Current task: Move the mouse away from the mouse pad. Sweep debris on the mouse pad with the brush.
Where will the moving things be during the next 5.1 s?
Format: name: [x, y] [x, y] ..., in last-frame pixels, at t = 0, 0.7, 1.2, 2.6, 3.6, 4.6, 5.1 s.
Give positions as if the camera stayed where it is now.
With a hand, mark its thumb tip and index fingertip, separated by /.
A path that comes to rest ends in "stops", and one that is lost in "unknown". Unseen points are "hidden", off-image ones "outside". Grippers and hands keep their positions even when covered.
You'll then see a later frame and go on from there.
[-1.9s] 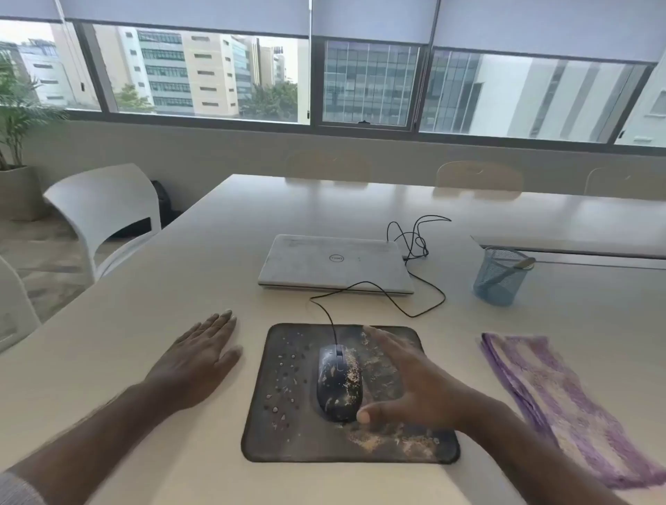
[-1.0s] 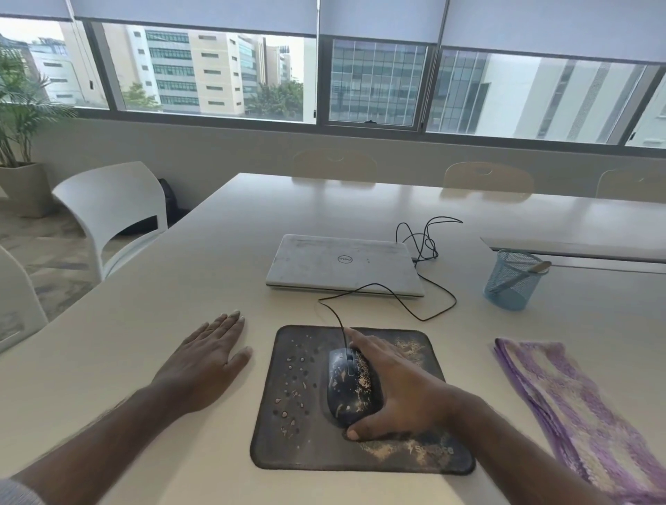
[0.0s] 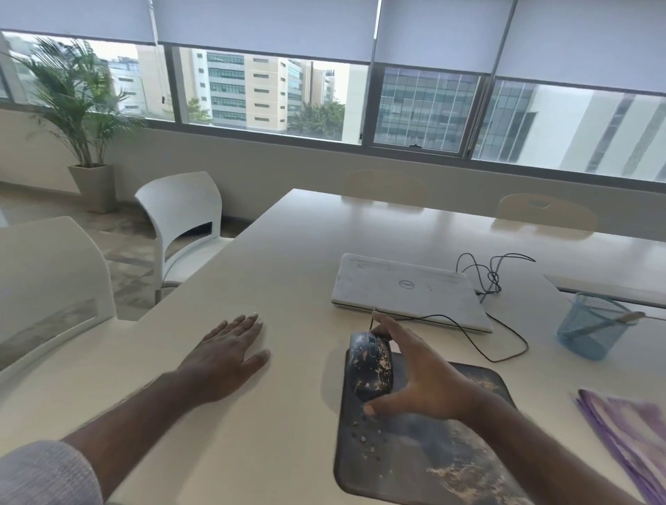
black wired mouse: [369, 367] [302, 336] [293, 340] [285, 339] stops
small light-handled brush: [601, 325] [601, 325] [601, 325] [601, 325] [577, 320] [610, 294] [623, 323]
left hand: [267, 349]/[262, 313] [264, 345]/[259, 311] [259, 342]/[258, 311] [482, 356]/[469, 324] [564, 371]/[544, 342] [567, 372]/[548, 342] [566, 373]/[543, 347]
right hand: [362, 411]/[372, 310] [291, 371]/[306, 297] [280, 374]/[297, 302] [565, 385]/[570, 365] [629, 314]/[627, 301] outside outside

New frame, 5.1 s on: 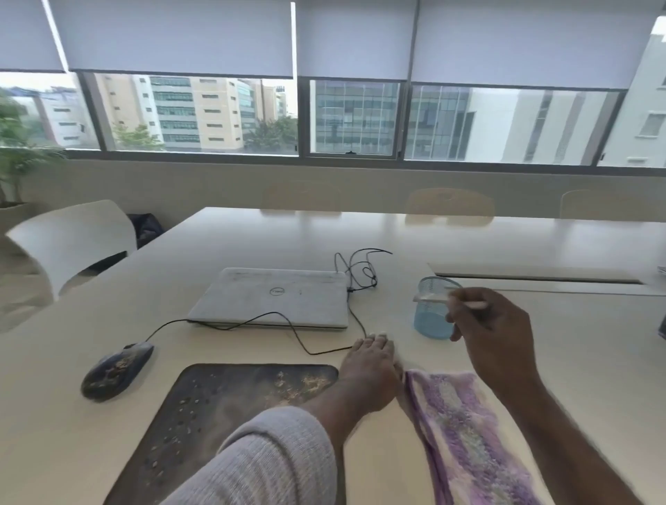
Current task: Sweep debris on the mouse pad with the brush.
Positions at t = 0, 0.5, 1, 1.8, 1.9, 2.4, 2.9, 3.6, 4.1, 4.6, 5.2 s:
small light-handled brush: [450, 301] [384, 330] [326, 358] [328, 353] [327, 350] [313, 349] [294, 369] [295, 349] [297, 363] [308, 362] [309, 353]
left hand: [397, 357]/[388, 334] [282, 357]/[285, 327] [169, 385]/[186, 353] stops
right hand: [451, 299]/[449, 300] [379, 341]/[370, 330] [296, 361]/[295, 367] [292, 349]/[292, 358] [292, 345]/[293, 356] [271, 350]/[281, 358] [255, 368]/[264, 378] [254, 351]/[263, 356] [260, 362]/[270, 366] [274, 359]/[280, 362] [272, 351]/[282, 357]

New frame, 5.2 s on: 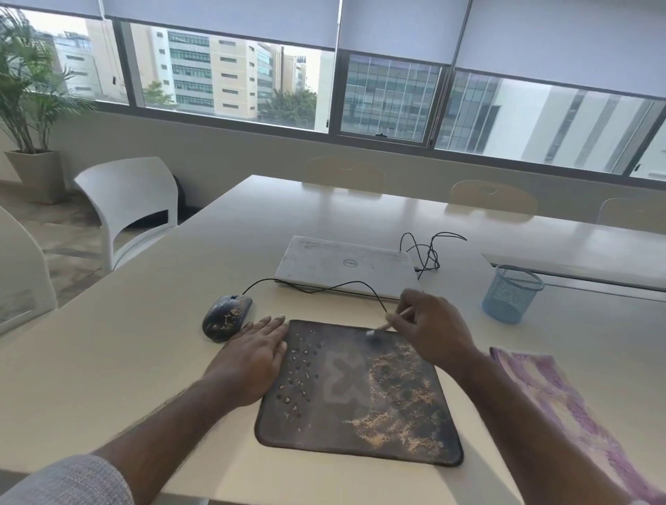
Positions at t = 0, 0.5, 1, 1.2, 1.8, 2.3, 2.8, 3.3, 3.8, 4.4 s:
small light-handled brush: [390, 323] [404, 334] [415, 339] [416, 332] [426, 331] [431, 325] [438, 343] [431, 330] [397, 332] [393, 352]
right hand: [388, 314]/[401, 320] [405, 327]/[418, 333] [417, 322]/[428, 328] [414, 321]/[427, 329] [427, 313]/[439, 318] [430, 315]/[444, 323] [439, 328]/[449, 332] [434, 315]/[445, 320] [397, 320]/[412, 330] [395, 329]/[410, 337]

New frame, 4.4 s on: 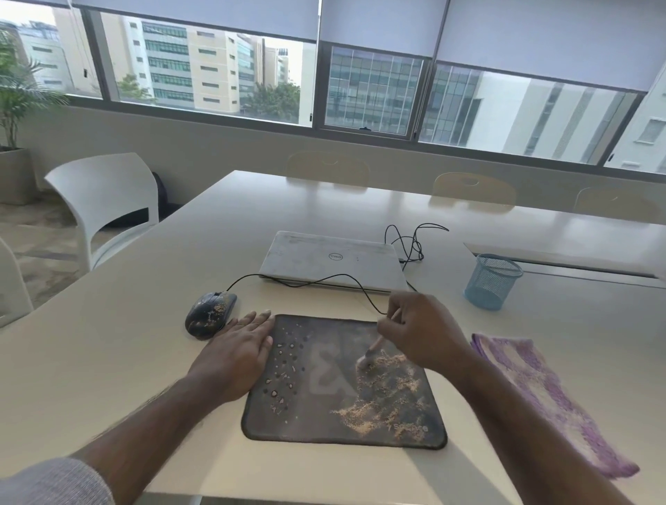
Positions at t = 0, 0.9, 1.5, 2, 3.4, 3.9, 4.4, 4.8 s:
small light-handled brush: [378, 342] [379, 320] [396, 343] [399, 331] [422, 342] [434, 346] [430, 324] [432, 330]
right hand: [379, 319]/[394, 326] [377, 308]/[392, 318] [398, 327]/[414, 333] [400, 315]/[416, 320] [424, 327]/[439, 334] [436, 323]/[449, 330] [432, 308]/[448, 315] [430, 315]/[448, 323]

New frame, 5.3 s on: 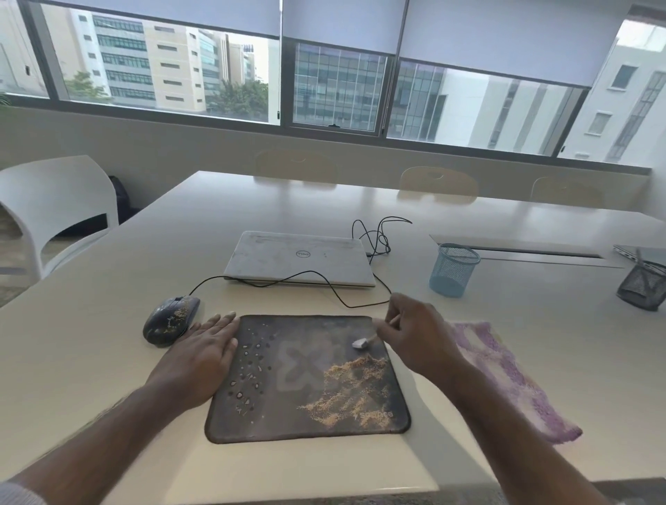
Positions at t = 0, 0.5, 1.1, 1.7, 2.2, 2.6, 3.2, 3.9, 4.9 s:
small light-handled brush: [376, 334] [382, 343] [370, 329] [363, 350] [368, 356] [364, 363] [344, 337] [344, 355] [378, 345]
right hand: [374, 320]/[393, 327] [379, 322]/[399, 329] [371, 309]/[391, 317] [365, 327]/[382, 336] [369, 323]/[384, 331] [364, 325]/[381, 333] [344, 306]/[362, 322] [343, 317]/[358, 329] [381, 313]/[400, 331]

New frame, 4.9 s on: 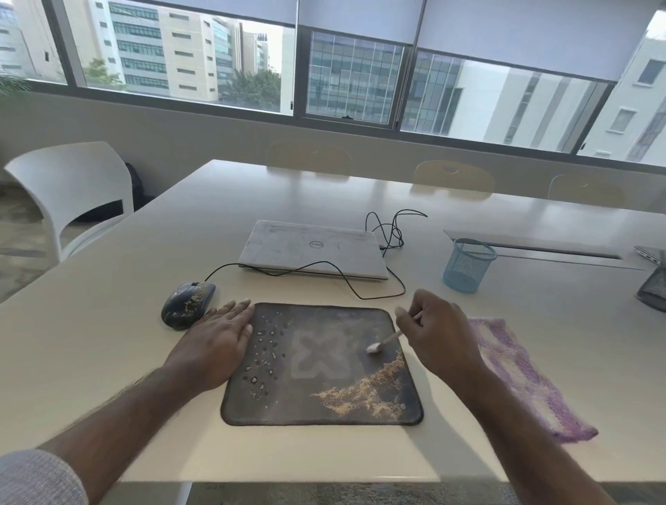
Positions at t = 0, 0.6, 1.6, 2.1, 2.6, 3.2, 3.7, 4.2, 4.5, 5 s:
small light-handled brush: [393, 336] [423, 344] [422, 328] [423, 346] [432, 366] [438, 366] [431, 358] [413, 343] [424, 372] [407, 356]
right hand: [396, 305]/[416, 323] [431, 311]/[444, 324] [429, 298]/[448, 317] [429, 318]/[452, 335] [439, 342]/[464, 351] [448, 334]/[474, 341] [437, 328]/[463, 338] [420, 319]/[439, 328] [425, 339]/[449, 347] [412, 327]/[434, 338]

